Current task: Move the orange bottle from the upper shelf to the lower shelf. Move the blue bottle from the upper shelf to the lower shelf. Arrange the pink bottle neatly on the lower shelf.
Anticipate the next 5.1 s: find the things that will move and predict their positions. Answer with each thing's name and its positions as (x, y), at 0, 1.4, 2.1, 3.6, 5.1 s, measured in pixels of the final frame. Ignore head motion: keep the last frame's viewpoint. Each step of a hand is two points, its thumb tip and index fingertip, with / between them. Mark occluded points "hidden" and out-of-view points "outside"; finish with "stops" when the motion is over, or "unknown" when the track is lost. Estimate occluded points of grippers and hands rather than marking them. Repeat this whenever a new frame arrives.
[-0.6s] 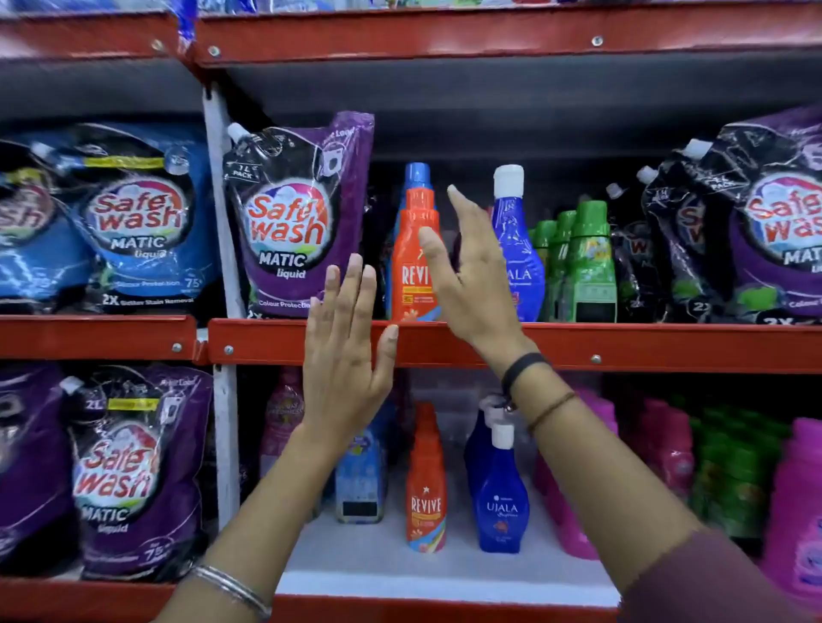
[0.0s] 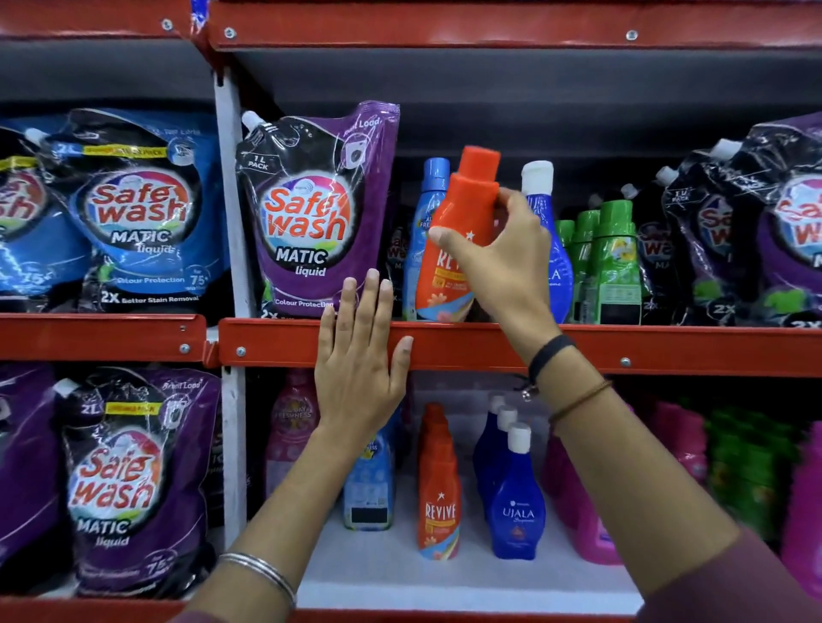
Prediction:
orange Revive bottle: (457, 238) (443, 528) (455, 534) stops
dark blue Ujala bottle: (546, 251) (546, 251) (546, 251) (556, 490) (533, 526)
pink Vanish bottle: (805, 514) (805, 514) (805, 514) (805, 514) outside
left hand: (403, 331)/(381, 279) (414, 343)/(411, 299) (473, 338)/(454, 286) (490, 335)/(467, 287) (557, 327)/(539, 275)
right hand: (427, 224)/(477, 193) (423, 531)/(456, 483) (577, 307)/(587, 289) (552, 507)/(563, 464) (788, 522)/outside

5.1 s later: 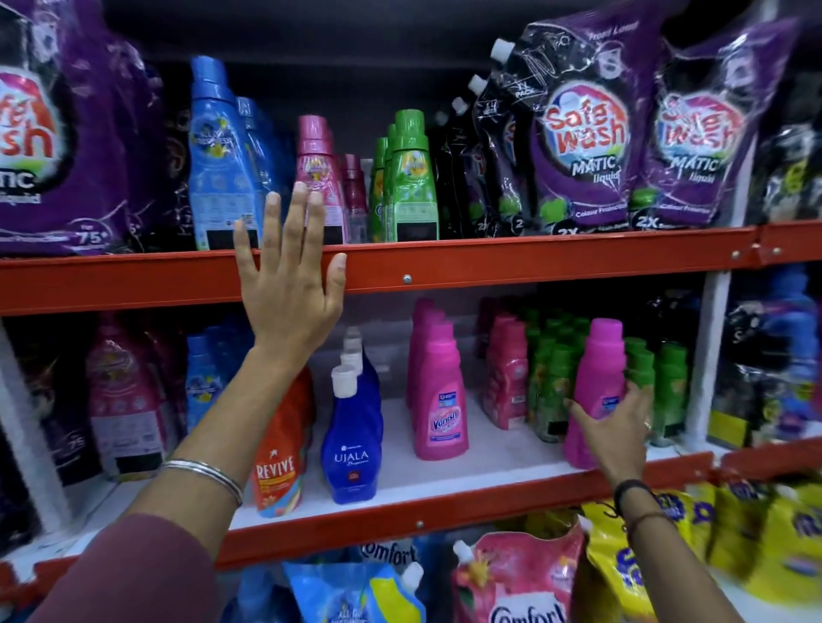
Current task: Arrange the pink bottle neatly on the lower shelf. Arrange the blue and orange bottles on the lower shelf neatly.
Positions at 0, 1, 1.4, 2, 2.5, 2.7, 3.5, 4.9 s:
pink Vanish bottle: (597, 392) (451, 407) stops
left hand: (337, 248)/(310, 192) (337, 251)/(309, 196) (336, 259)/(309, 207) (438, 428)/(423, 385) (432, 426)/(431, 400) (424, 428)/(423, 399) (354, 462)/(352, 424) (209, 473)/(231, 433)
right hand: (568, 403)/(624, 384) (422, 422)/(481, 404) (413, 423)/(477, 410) (493, 406)/(481, 403) (503, 414)/(472, 408) (509, 416)/(473, 409) (442, 458)/(419, 435) (297, 475)/(298, 442)

